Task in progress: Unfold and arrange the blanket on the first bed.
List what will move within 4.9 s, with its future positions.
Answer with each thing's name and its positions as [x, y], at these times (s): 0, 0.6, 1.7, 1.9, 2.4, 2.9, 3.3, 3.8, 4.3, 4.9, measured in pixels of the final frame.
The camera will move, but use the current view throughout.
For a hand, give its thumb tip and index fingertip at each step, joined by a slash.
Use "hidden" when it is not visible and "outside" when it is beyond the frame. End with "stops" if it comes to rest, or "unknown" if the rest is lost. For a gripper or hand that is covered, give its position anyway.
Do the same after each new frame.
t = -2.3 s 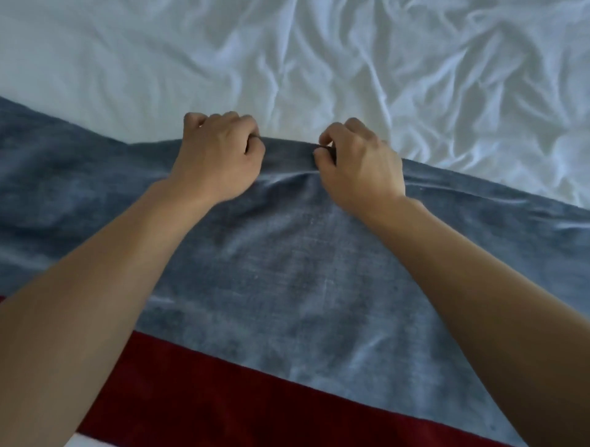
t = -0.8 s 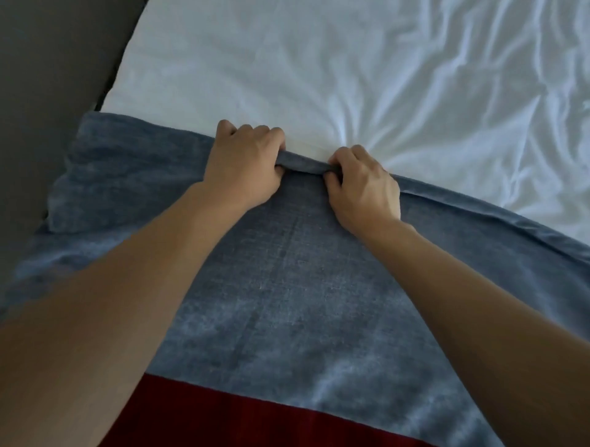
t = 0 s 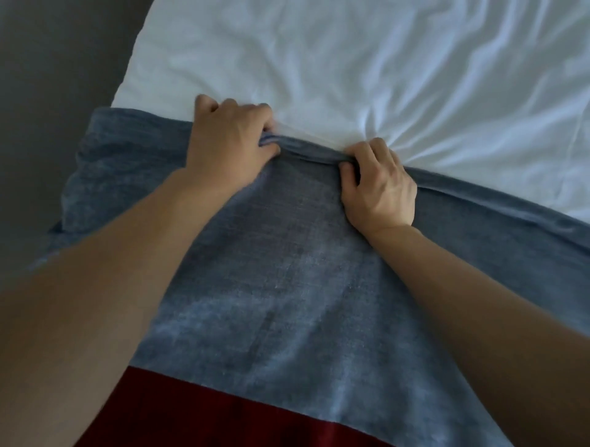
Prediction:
blue-grey bed runner blanket with red stripe: [378, 323] [263, 262] [400, 399] [456, 441] [462, 446] outside outside outside outside outside
left hand: [277, 135]/[267, 126] [176, 69]/[179, 82] [244, 270]/[240, 210] [281, 383]/[290, 325] [176, 428]/[219, 398] outside/[178, 407] outside outside outside outside
right hand: [349, 157]/[351, 158] [265, 92]/[265, 92] [300, 287]/[331, 241] [310, 372]/[323, 332] outside outside outside outside outside outside

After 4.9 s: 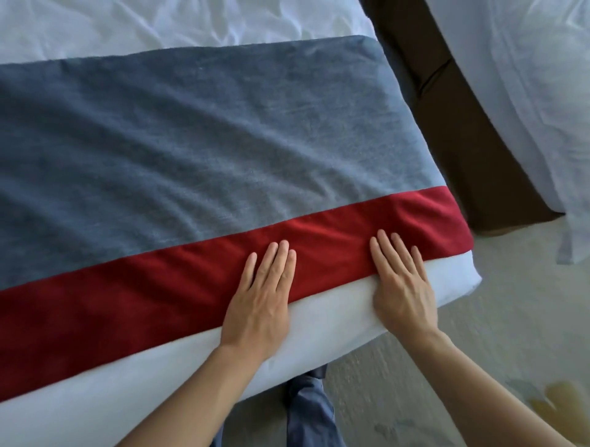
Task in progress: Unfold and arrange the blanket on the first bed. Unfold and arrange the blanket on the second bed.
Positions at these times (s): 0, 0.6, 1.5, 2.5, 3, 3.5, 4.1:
blue-grey bed runner blanket with red stripe: [129, 184] [99, 232] [290, 180] stops
left hand: [272, 292]/[283, 250] [192, 239]/[174, 204] [88, 189]/[53, 155] unknown
right hand: [392, 282]/[378, 241] [242, 210]/[233, 177] [266, 147]/[287, 117] unknown

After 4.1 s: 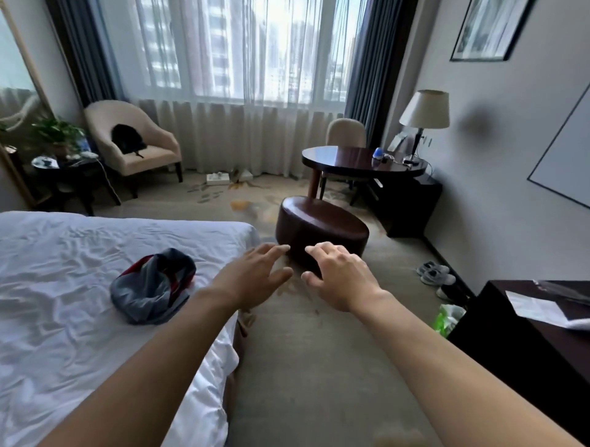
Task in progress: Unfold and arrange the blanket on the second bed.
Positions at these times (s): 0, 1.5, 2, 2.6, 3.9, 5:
blue-grey bed runner blanket with red stripe: [154, 286] [154, 286] [154, 281] [161, 283] [157, 285] [157, 304]
left hand: [293, 268]/[291, 242] [137, 233]/[121, 235] [145, 285]/[127, 289] [160, 297]/[156, 293] [114, 334]/[110, 330] [121, 344]/[116, 357]
right hand: [303, 272]/[307, 245] [147, 232]/[132, 231] [151, 278]/[137, 279] [131, 281]/[123, 281] [119, 308]/[120, 311] [81, 339]/[81, 345]

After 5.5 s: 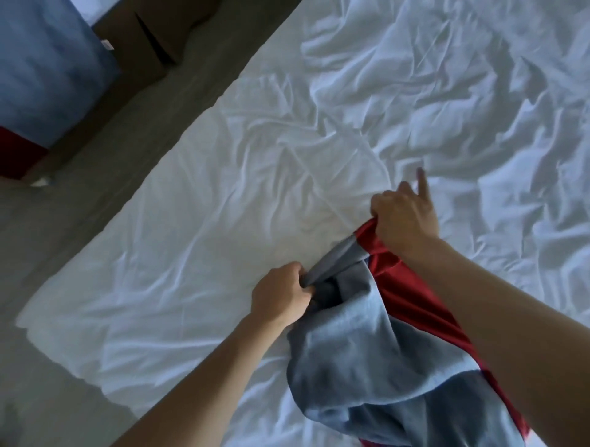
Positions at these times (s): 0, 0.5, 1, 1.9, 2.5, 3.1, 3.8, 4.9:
blue-grey bed runner blanket with red stripe: [392, 355] [335, 338] [270, 286] [220, 248] [201, 227] [197, 228] [202, 242] [207, 255]
left hand: [310, 284]/[302, 282] [229, 247]/[219, 245] [170, 201]/[156, 206] [133, 176]/[121, 177] [112, 158]/[112, 153] [99, 164]/[104, 156] [73, 225]/[69, 219] [76, 250]/[82, 250]
right hand: [387, 217]/[380, 218] [298, 212]/[293, 215] [242, 138]/[236, 145] [183, 141]/[191, 143] [154, 133]/[157, 133] [145, 137]/[145, 133] [72, 215]/[107, 205] [84, 234]/[109, 225]

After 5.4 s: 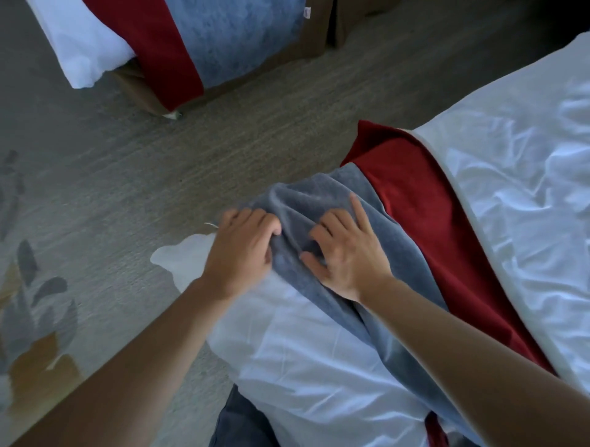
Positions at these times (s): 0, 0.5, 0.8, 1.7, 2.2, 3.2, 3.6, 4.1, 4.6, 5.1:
blue-grey bed runner blanket with red stripe: [415, 295] [418, 327] [437, 330] [511, 433] outside [554, 444] outside outside outside [588, 431]
left hand: [261, 242]/[271, 236] [426, 213]/[439, 206] [485, 240]/[481, 244] [579, 385]/[574, 389] outside outside outside outside outside outside
right hand: [308, 249]/[324, 244] [473, 255]/[481, 242] [512, 319]/[519, 315] outside outside outside outside outside outside outside

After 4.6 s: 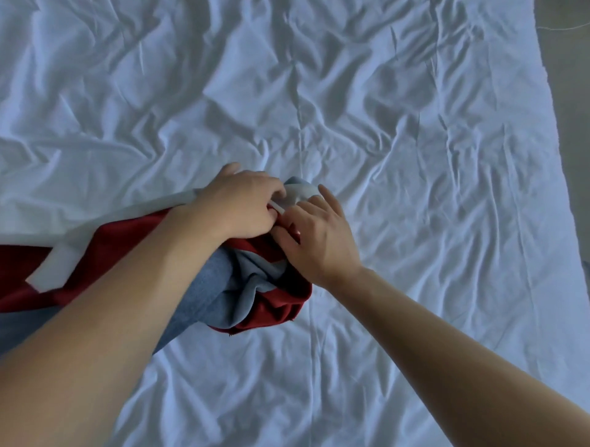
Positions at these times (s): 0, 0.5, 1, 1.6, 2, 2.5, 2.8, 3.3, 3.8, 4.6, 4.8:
blue-grey bed runner blanket with red stripe: [217, 277] [170, 270] [161, 271] [179, 268] [170, 263] [199, 263] [224, 271] [236, 267] [222, 266] [229, 266] [237, 262]
left hand: [276, 208]/[285, 195] [192, 193]/[205, 193] [190, 179]/[185, 176] [248, 217]/[256, 212] [205, 190]/[210, 188] [242, 197]/[271, 185] [291, 217]/[298, 220] [290, 192]/[309, 190] [358, 252]/[351, 243] [330, 256]/[326, 259] [350, 257]/[344, 263]
right hand: [284, 223]/[288, 226] [258, 212]/[259, 221] [254, 232]/[263, 239] [270, 206]/[266, 209] [312, 210]/[305, 210] [309, 228]/[307, 214] [354, 208]/[349, 207] [309, 236]/[317, 246] [363, 244]/[368, 257] [375, 233]/[377, 235] [356, 254]/[360, 261]

